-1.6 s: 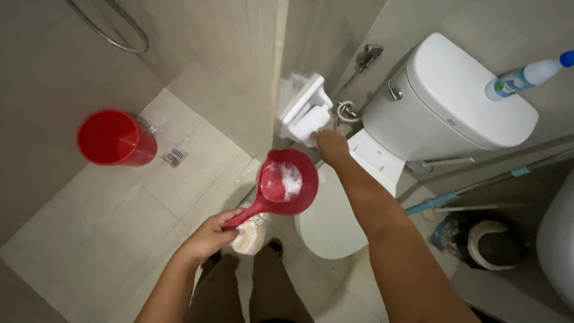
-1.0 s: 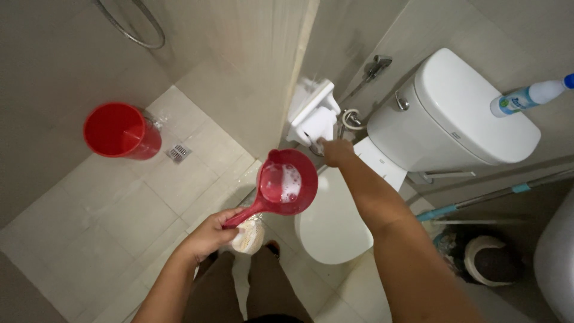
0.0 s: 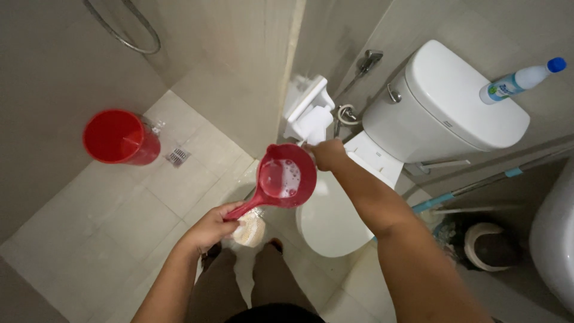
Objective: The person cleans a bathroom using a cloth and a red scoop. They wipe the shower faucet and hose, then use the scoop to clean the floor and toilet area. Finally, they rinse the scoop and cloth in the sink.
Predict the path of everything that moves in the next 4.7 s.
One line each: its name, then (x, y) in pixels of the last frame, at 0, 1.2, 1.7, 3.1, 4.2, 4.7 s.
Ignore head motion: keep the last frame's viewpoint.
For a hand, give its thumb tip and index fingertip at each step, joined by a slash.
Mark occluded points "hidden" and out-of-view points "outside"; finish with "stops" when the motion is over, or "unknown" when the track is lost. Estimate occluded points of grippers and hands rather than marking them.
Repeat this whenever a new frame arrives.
red plastic scoop: (284, 178) (291, 254) outside outside outside outside
cream cleaning cloth: (249, 230) (228, 248) outside outside outside outside
piece of white toilet paper: (314, 141) outside outside outside outside outside
left hand: (240, 224)/(248, 205) (226, 238)/(250, 234) (233, 321)/(252, 322) outside outside outside
right hand: (319, 164)/(303, 146) (317, 322)/outside outside outside outside outside

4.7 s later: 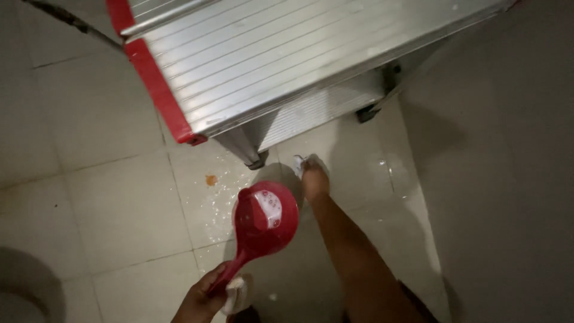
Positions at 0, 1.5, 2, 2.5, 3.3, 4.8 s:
red plastic scoop: (265, 221) (121, 289) outside outside outside hidden
cream cleaning cloth: (237, 294) outside outside outside outside hidden
piece of white toilet paper: (302, 164) (265, 186) (180, 103) outside outside outside
left hand: (228, 292)/(228, 266) outside outside outside outside unknown
right hand: (305, 167)/(304, 165) (265, 187)/(271, 182) (188, 101)/(187, 89) outside outside outside

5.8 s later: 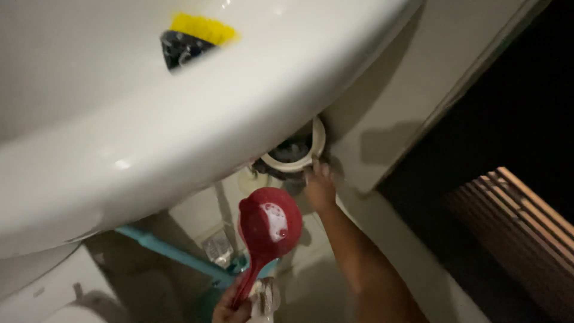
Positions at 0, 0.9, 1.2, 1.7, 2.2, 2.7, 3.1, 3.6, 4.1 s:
red plastic scoop: (269, 225) (279, 265) (297, 288) outside outside hidden hidden hidden hidden
cream cleaning cloth: (265, 300) outside outside outside outside outside hidden hidden hidden
left hand: (248, 303)/(245, 276) outside outside outside unknown
right hand: (310, 180)/(308, 168) (371, 255)/(367, 221) (450, 313)/(469, 296) outside outside outside unknown

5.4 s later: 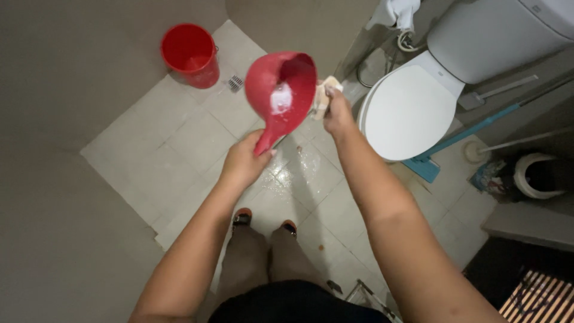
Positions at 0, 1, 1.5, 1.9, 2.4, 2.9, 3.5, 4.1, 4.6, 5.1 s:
red plastic scoop: (281, 92) (304, 73) (285, 79) (278, 79) (363, 121) (487, 229) (494, 208) (519, 229) (540, 200) outside
cream cleaning cloth: (326, 96) (346, 103) (350, 86) (349, 98) (338, 151) (405, 190) (497, 243) (508, 283) (520, 266) outside
left hand: (274, 151)/(267, 131) (279, 139)/(278, 114) (264, 140)/(265, 118) (262, 141)/(261, 118) (292, 158)/(313, 141) (391, 211)/(426, 208) (414, 221)/(439, 208) (458, 231)/(453, 225) (490, 189)/(484, 189) (541, 157)/(530, 164)
right hand: (328, 86)/(320, 81) (355, 84)/(347, 93) (356, 70)/(352, 70) (360, 86)/(355, 86) (369, 138)/(355, 126) (444, 204)/(472, 195) (514, 234)/(508, 236) (502, 273)/(531, 273) (539, 272)/(530, 265) outside

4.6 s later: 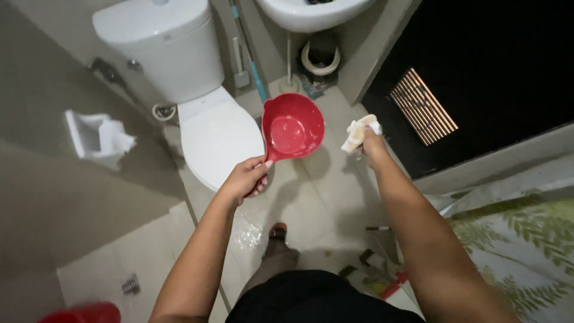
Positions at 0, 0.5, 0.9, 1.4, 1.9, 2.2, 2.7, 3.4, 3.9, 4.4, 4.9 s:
red plastic scoop: (292, 127) (286, 82) (316, 22) outside outside outside outside outside outside outside outside
cream cleaning cloth: (361, 132) (357, 92) (381, 27) outside outside outside outside outside outside outside outside
left hand: (269, 162)/(273, 159) (259, 111)/(266, 115) (295, 60)/(296, 64) outside outside outside outside outside outside outside outside
right hand: (367, 124)/(362, 123) (368, 91)/(361, 85) (396, 19)/(387, 15) outside outside outside outside outside outside outside outside

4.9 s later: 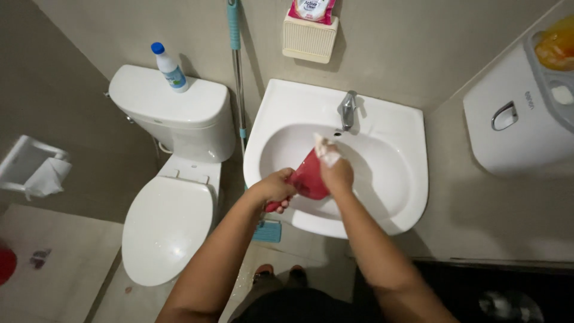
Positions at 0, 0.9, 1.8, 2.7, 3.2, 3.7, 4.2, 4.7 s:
red plastic scoop: (309, 176) (320, 142) (298, 171) (293, 159) (297, 166) (299, 151) (306, 157) (315, 154)
cream cleaning cloth: (325, 149) (319, 179) (304, 144) (316, 149) (299, 149) (324, 159) (335, 159) (305, 172)
left hand: (296, 195)/(300, 183) (289, 164)/(290, 167) (289, 176)/(291, 179) (274, 173)/(286, 180) (287, 182)/(292, 183) (283, 181)/(290, 172) (286, 187)/(275, 165) (291, 186)/(281, 182)
right hand: (321, 153)/(320, 150) (333, 165)/(329, 158) (303, 154)/(294, 140) (318, 157)/(317, 144) (297, 160)/(294, 152) (322, 160)/(324, 155) (322, 166)/(332, 166) (306, 181)/(297, 172)

